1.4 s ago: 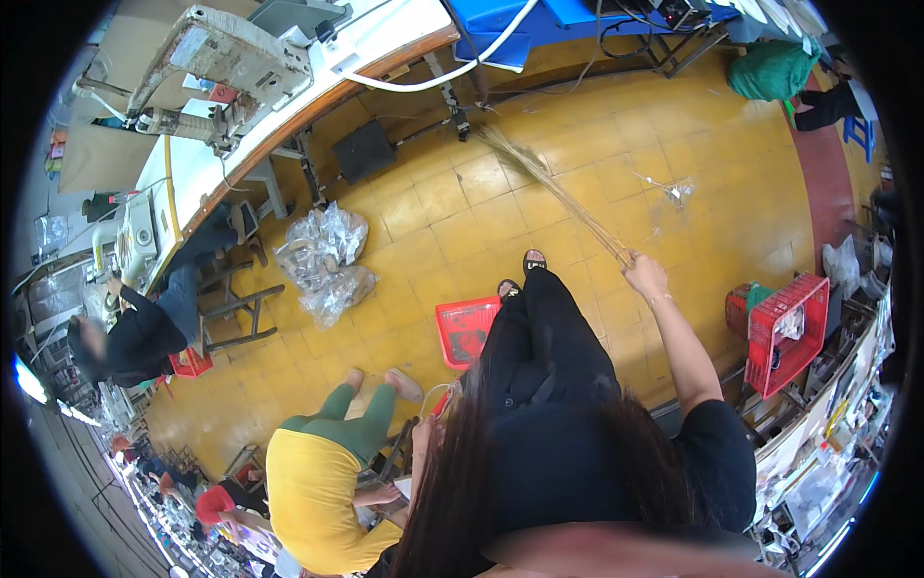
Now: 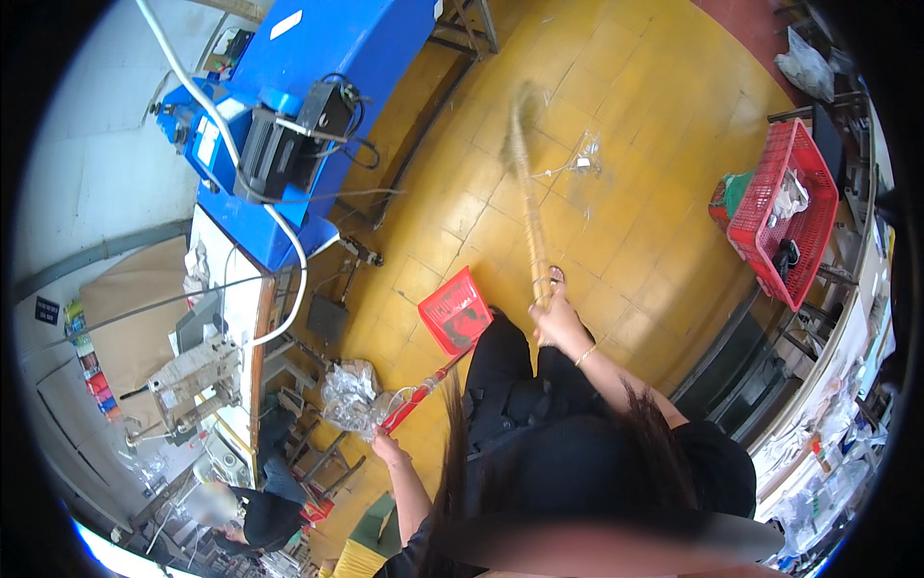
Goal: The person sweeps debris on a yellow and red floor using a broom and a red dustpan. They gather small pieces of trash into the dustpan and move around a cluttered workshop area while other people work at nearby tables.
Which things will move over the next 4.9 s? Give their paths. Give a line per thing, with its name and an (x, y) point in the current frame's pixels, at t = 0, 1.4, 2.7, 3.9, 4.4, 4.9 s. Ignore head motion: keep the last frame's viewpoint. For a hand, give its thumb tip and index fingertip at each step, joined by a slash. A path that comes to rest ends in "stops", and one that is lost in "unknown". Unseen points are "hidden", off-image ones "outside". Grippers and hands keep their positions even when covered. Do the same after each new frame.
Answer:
straw broom: (528, 199) (472, 104) (653, 189) (539, 136) (661, 130) (640, 199)
red long-handled dustpan: (458, 321) (427, 219) (460, 275) (479, 272) (496, 232) (518, 155)
clump of scraps and dust: (585, 160) (585, 160) (598, 147) (649, 85) stops
left hand: (372, 423)/(384, 429) (336, 301)/(337, 311) (346, 347)/(356, 353) (373, 368)/(387, 371) (389, 315)/(404, 322) (410, 218)/(420, 230)
right hand: (534, 306)/(550, 290) (474, 209)/(490, 190) (711, 272)/(712, 258) (595, 201)/(590, 192) (663, 234)/(671, 211) (699, 281)/(696, 262)

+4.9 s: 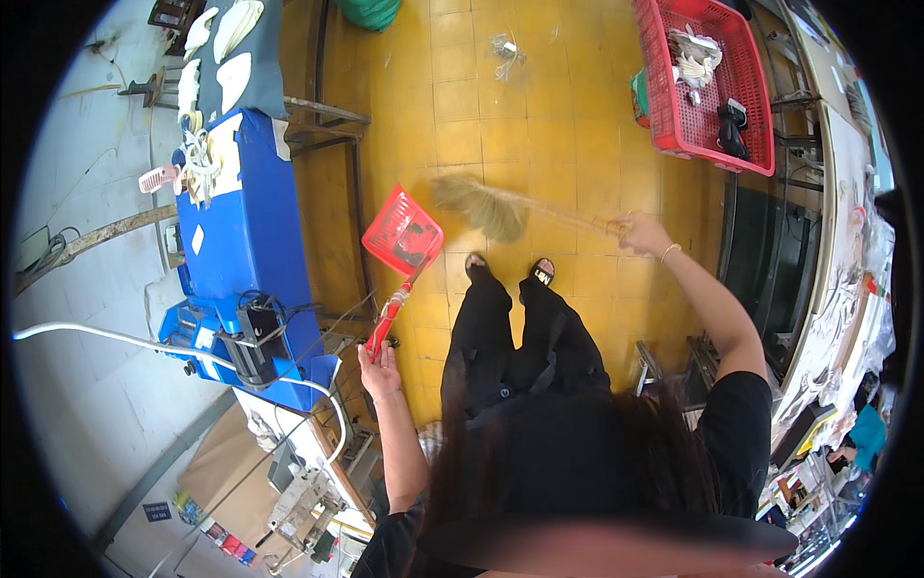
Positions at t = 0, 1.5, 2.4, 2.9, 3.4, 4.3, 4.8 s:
straw broom: (523, 207) (278, 63) (339, 55) (344, 54) (418, 28) (446, 47) (465, 80)
red long-handled dustpan: (404, 243) (369, 133) (375, 128) (378, 138) (381, 133) (387, 175) (407, 200)
left hand: (356, 348)/(369, 349) (320, 216)/(324, 224) (322, 216)/(325, 221) (325, 223)/(329, 230) (322, 211)/(327, 220) (315, 280)/(322, 290) (323, 288)/(333, 298)
right hand: (624, 243)/(615, 222) (283, 75)/(291, 67) (396, 76)/(403, 68) (361, 89)/(369, 84) (442, 89)/(460, 85) (504, 124)/(514, 109) (562, 109)/(552, 101)

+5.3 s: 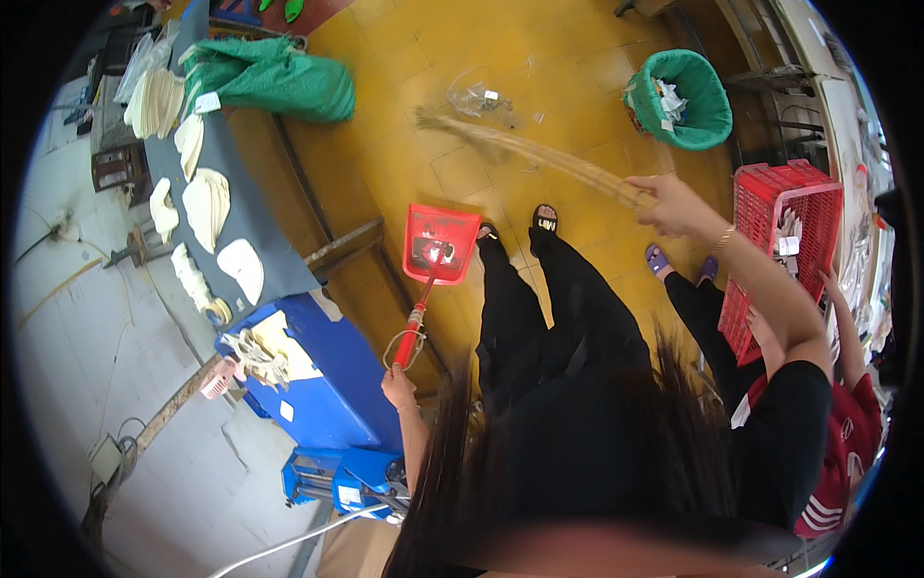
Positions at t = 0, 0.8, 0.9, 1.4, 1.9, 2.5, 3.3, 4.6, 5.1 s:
straw broom: (531, 150) (539, 126) (563, 110) (516, 110) (514, 198) (544, 248) (482, 169) (401, 171) (419, 186)
red long-handled dustpan: (439, 253) (421, 163) (423, 161) (421, 150) (423, 152) (419, 163) (400, 187) (398, 228) (398, 228)
clump of scraps and dust: (481, 100) (481, 100) (481, 100) (481, 100) (447, 141) (442, 158) (425, 173) (426, 211) (425, 211)
left hand: (394, 362)/(402, 369) (343, 218)/(346, 230) (342, 209)/(345, 221) (336, 177)/(332, 186) (326, 183)/(324, 192) (320, 188)/(318, 193) (334, 243)/(335, 250) (361, 296)/(370, 303) (373, 316)/(384, 322)
right hand: (639, 217)/(623, 187) (624, 255)/(623, 250) (649, 257)/(648, 238) (557, 215)/(558, 195) (576, 354)/(587, 320) (507, 327)/(519, 324) (540, 301)/(546, 277) (477, 233)/(479, 218) (529, 250)/(520, 223)

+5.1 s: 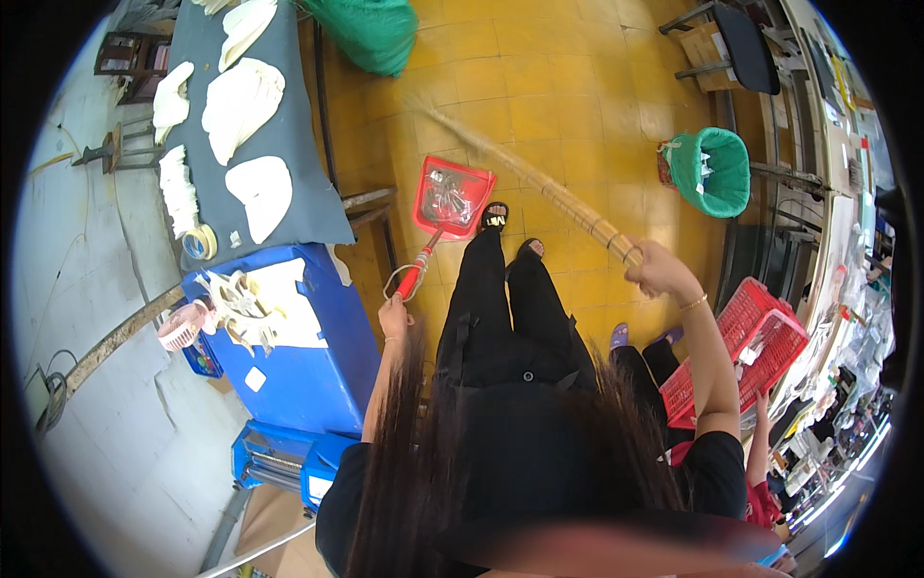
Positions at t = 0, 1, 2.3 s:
straw broom: (531, 176) (593, 244) (665, 366)
red long-handled dustpan: (450, 207) (460, 223) (791, 209)
clump of scraps and dust: (450, 195) (459, 214) (767, 187)
left hand: (396, 292)/(405, 302) (412, 300)/(418, 303) (692, 239)/(720, 220)
right hand: (628, 274)/(617, 247) (678, 358)/(675, 324) (630, 448)/(634, 433)

